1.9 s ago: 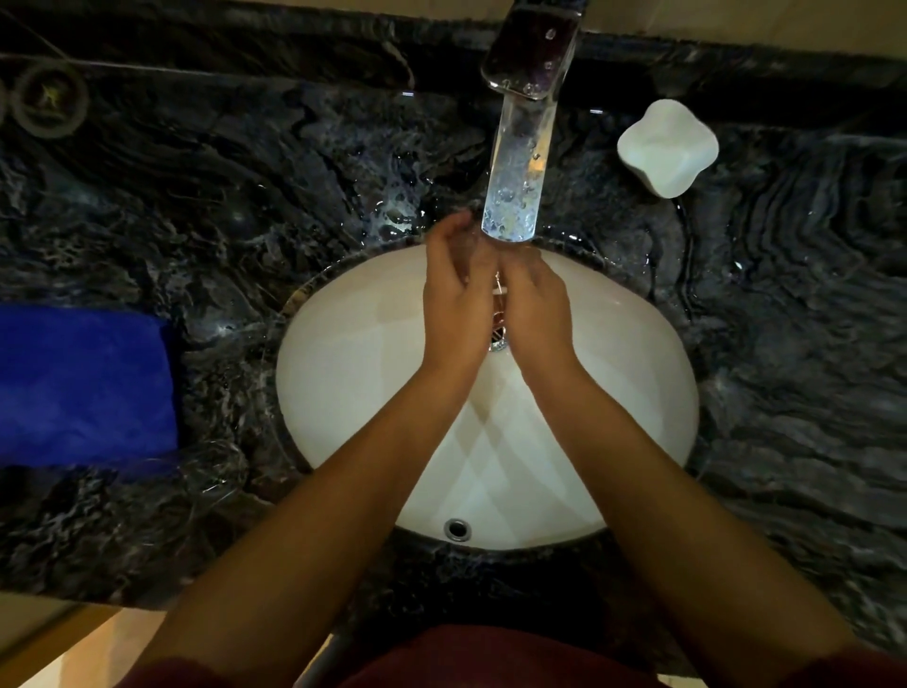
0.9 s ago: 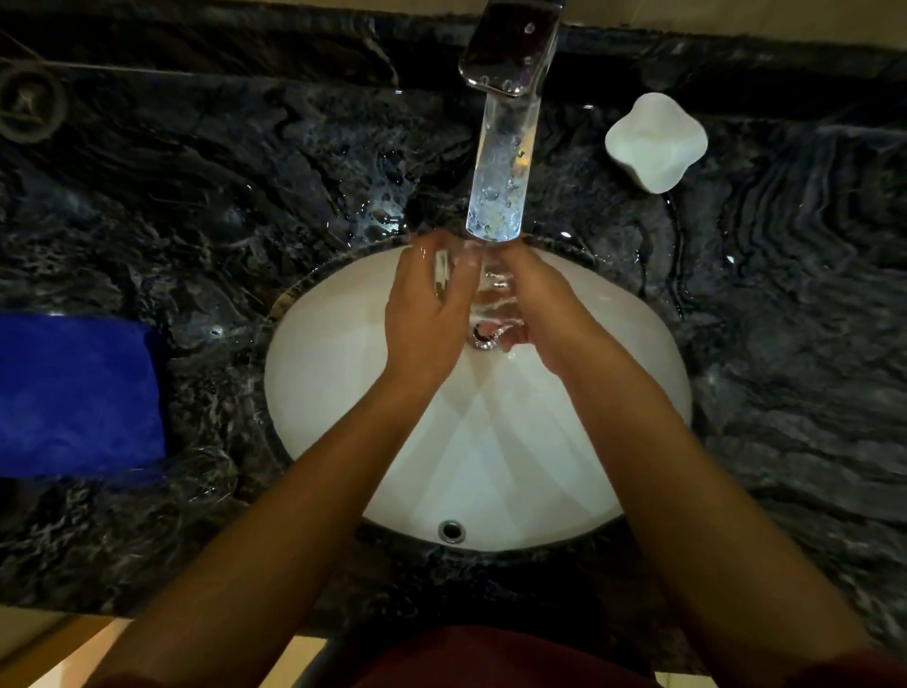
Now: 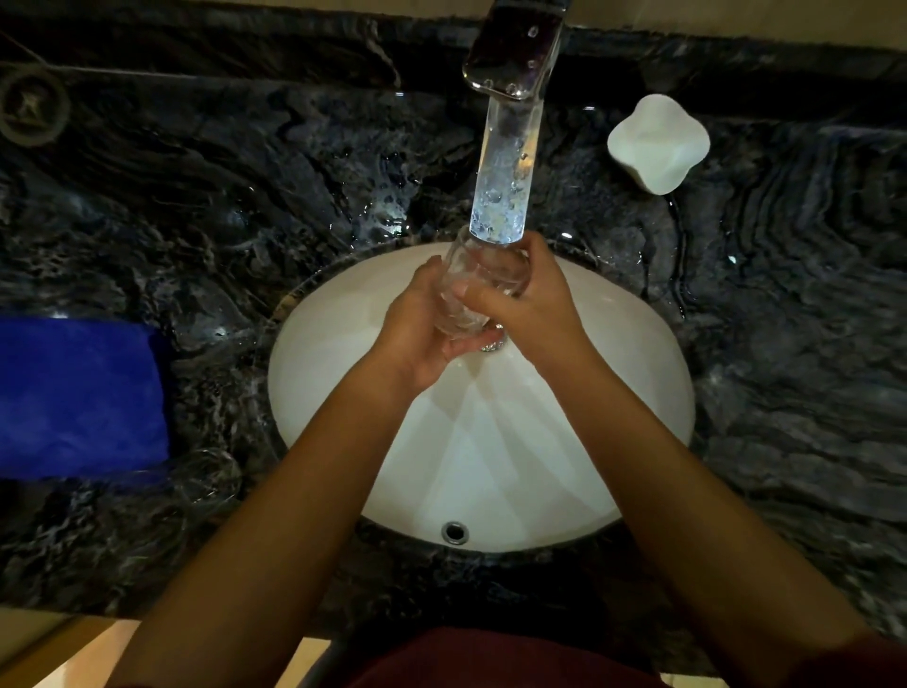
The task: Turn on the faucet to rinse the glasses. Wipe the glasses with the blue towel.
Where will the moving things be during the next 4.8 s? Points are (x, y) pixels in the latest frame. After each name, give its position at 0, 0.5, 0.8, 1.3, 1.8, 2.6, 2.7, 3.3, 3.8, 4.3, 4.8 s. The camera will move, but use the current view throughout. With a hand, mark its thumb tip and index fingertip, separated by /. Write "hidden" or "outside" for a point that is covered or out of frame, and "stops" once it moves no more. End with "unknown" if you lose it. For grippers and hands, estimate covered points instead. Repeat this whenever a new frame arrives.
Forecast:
clear drinking glass: (479, 281) (487, 276) (480, 272) (477, 292) (494, 345) (399, 379) (396, 391) (288, 593) (224, 621) (241, 587) (232, 590)
left hand: (444, 263)/(478, 270) (474, 267)/(464, 243) (490, 265)/(451, 227) (455, 238)/(473, 249) (494, 267)/(520, 313) (408, 338)/(413, 337) (405, 367)/(390, 343) (274, 611)/(239, 531) (219, 663)/(206, 570) (246, 633)/(208, 549) (231, 649)/(200, 561)
right hand: (453, 290)/(491, 243) (465, 308)/(498, 229) (463, 306)/(500, 231) (468, 233)/(437, 273) (492, 250)/(500, 307) (449, 245)/(479, 106) (445, 242)/(476, 119) (300, 560)/(282, 532) (228, 612)/(198, 585) (258, 583)/(219, 554) (255, 586)/(222, 550)

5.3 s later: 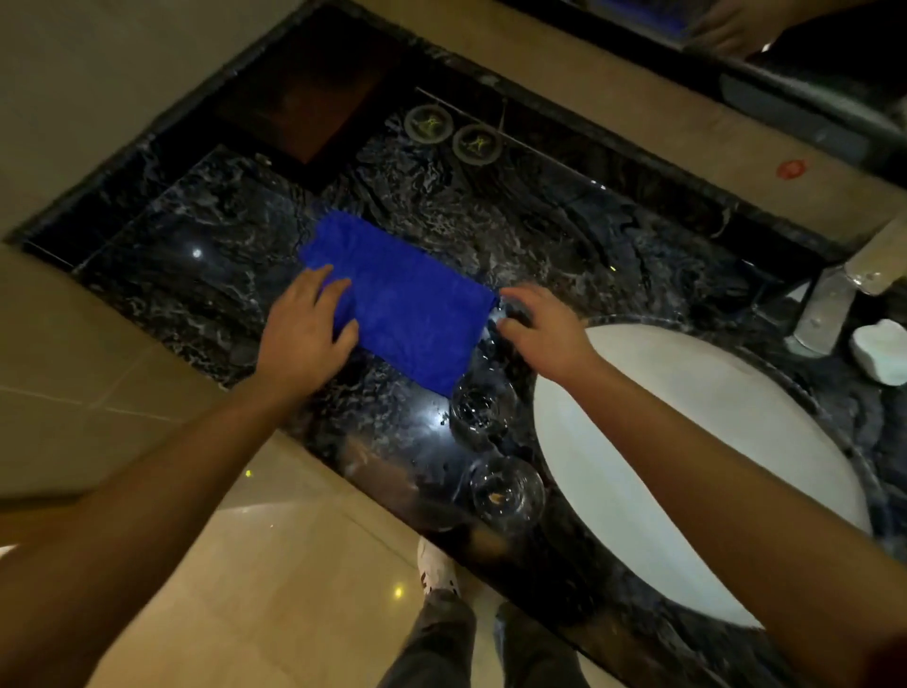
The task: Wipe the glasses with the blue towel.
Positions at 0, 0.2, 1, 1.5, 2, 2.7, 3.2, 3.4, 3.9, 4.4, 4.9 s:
clear drinking glass: (506, 494) (506, 494) (506, 494) (506, 494) (506, 494) (506, 494) (512, 494) (507, 503) (592, 563) (611, 556) (588, 545)
blue towel: (404, 302) (401, 303) (415, 235) (593, 361) (708, 669) (667, 599) (566, 512) (575, 526) (636, 531) (678, 541) (602, 548)
left hand: (353, 326)/(335, 292) (351, 282)/(345, 237) (348, 239)/(344, 235) (486, 326)/(525, 279) (701, 648)/(741, 616) (512, 561)/(497, 530) (536, 529)/(512, 441) (543, 522)/(501, 454) (608, 537)/(606, 479) (571, 504)/(592, 482) (597, 536)/(584, 490)
right hand: (500, 323)/(502, 294) (464, 301)/(476, 268) (474, 250)/(482, 242) (596, 237)/(573, 203) (707, 462)/(720, 443) (707, 576)/(677, 547) (588, 501)/(573, 476) (602, 513)/(582, 483) (663, 537)/(634, 482) (714, 514)/(707, 515) (649, 516)/(605, 500)

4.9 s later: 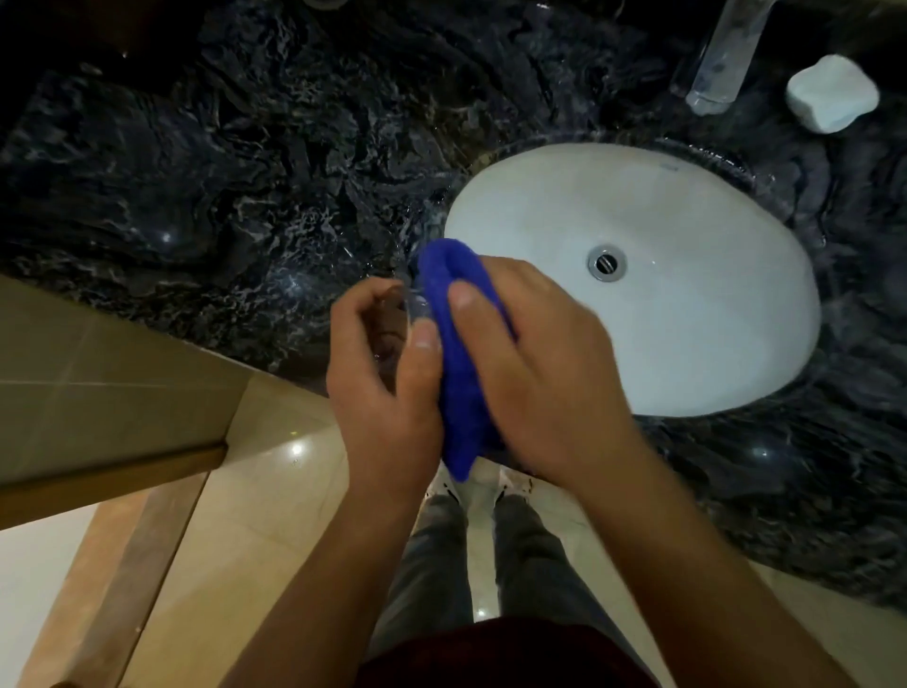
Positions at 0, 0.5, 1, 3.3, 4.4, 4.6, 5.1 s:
clear drinking glass: (422, 338) (436, 330) (511, 333) (490, 287) (460, 323) (459, 326) (464, 380)
blue towel: (461, 348) (518, 292) (564, 255) (536, 337) (490, 320) (481, 329) (458, 376)
left hand: (419, 322)/(410, 285) (386, 310)/(436, 320) (465, 299)/(522, 321) (524, 290)/(468, 252) (450, 264)/(452, 263) (455, 257)/(460, 271) (477, 281)/(484, 336)
right hand: (464, 286)/(443, 294) (467, 313)/(516, 243) (580, 218)/(545, 200) (555, 283)/(507, 293) (524, 335)/(447, 302) (482, 392)/(441, 309) (534, 412)/(463, 380)

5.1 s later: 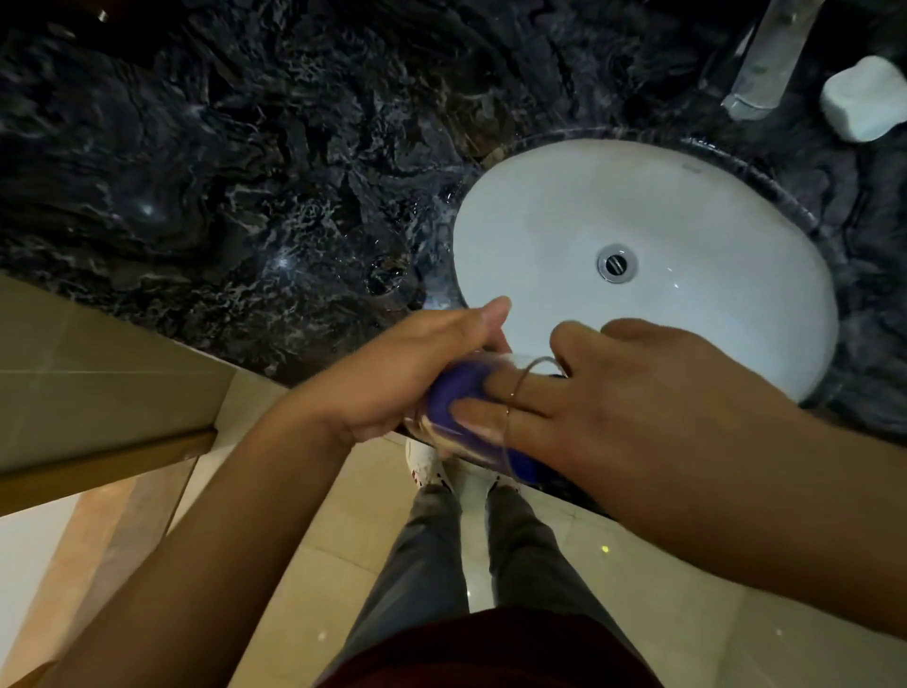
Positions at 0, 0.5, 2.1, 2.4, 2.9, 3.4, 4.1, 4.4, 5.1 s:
clear drinking glass: (485, 411) (486, 366) (513, 393) (530, 423) (544, 421) (494, 466) (531, 450) (538, 446) (564, 476)
blue towel: (479, 409) (510, 378) (511, 411) (571, 442) (573, 445) (501, 463) (577, 460) (570, 466) (601, 481)
left hand: (503, 307)/(507, 364) (456, 307)/(476, 326) (498, 314)/(500, 343) (544, 368)/(541, 324) (534, 341)/(553, 317) (517, 390)/(533, 448) (524, 478)/(533, 395) (524, 404)/(544, 333) (544, 418)/(560, 373)
right hand: (562, 452)/(485, 413) (524, 436)/(472, 346) (540, 443)/(471, 361) (606, 474)/(500, 430) (587, 432)/(519, 366) (599, 538)/(522, 488) (599, 415)/(500, 438) (616, 484)/(530, 465) (606, 472)/(540, 467)

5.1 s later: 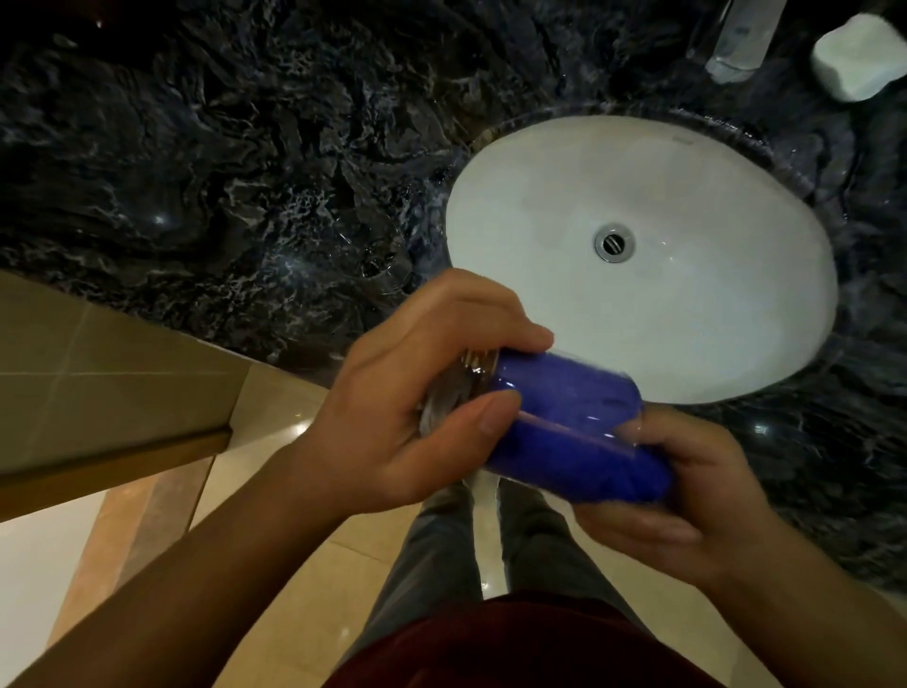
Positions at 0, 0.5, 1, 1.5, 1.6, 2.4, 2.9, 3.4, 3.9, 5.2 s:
clear drinking glass: (536, 418) (490, 313) (477, 301) (475, 317) (467, 318) (425, 358) (429, 375) (442, 384) stops
clear drinking glass: (375, 263) (375, 263) (375, 263) (375, 263) (375, 263) (375, 263) (375, 263) (375, 263) (361, 240) (517, 70)
blue towel: (578, 430) (591, 284) (572, 305) (538, 291) (532, 332) (499, 349) (488, 362) (505, 288) (424, 228) (545, 77)
left hand: (511, 360)/(533, 325) (482, 311)/(485, 289) (492, 312)/(469, 264) (486, 320)/(468, 279) (476, 311)/(460, 282) (450, 405)/(407, 313) (452, 404)/(412, 336) (370, 351)/(316, 282) (396, 281)/(367, 228) (511, 2)/(518, 92)
right hand: (582, 420)/(521, 421) (568, 299)/(605, 234) (568, 312)/(565, 266) (527, 348)/(537, 259) (523, 384)/(527, 294) (464, 350)/(476, 306) (455, 363)/(469, 321) (480, 271)/(500, 238) (423, 185)/(410, 183) (521, 139)/(512, 65)

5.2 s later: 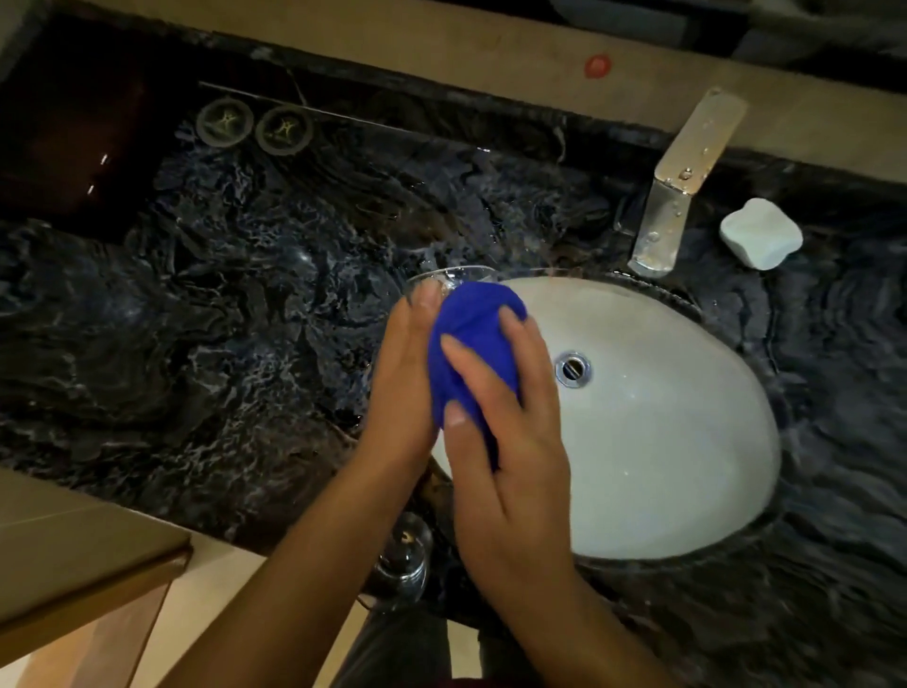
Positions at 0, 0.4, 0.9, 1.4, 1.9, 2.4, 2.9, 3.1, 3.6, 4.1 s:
clear drinking glass: (453, 323) (501, 366) (502, 341) (517, 360) (514, 329) (516, 325) (530, 342) (556, 356) (548, 342) (537, 336)
blue towel: (476, 348) (547, 319) (527, 300) (581, 307) (561, 346) (573, 285) (586, 329) (588, 320) (588, 281) (580, 338)
left hand: (442, 281)/(462, 305) (445, 296)/(508, 321) (465, 281)/(505, 297) (476, 300)/(526, 319) (487, 278)/(510, 300) (456, 263)/(545, 272) (525, 299)/(524, 292) (528, 316)/(530, 315) (556, 293)/(535, 286) (504, 287)/(521, 294)
right hand: (458, 400)/(446, 338) (562, 297)/(562, 245) (517, 328)/(530, 255) (585, 300)/(600, 235) (537, 388)/(566, 324) (581, 301)/(591, 236) (568, 348)/(598, 278) (607, 292)/(595, 247) (582, 310)/(601, 245) (599, 306)/(593, 256)

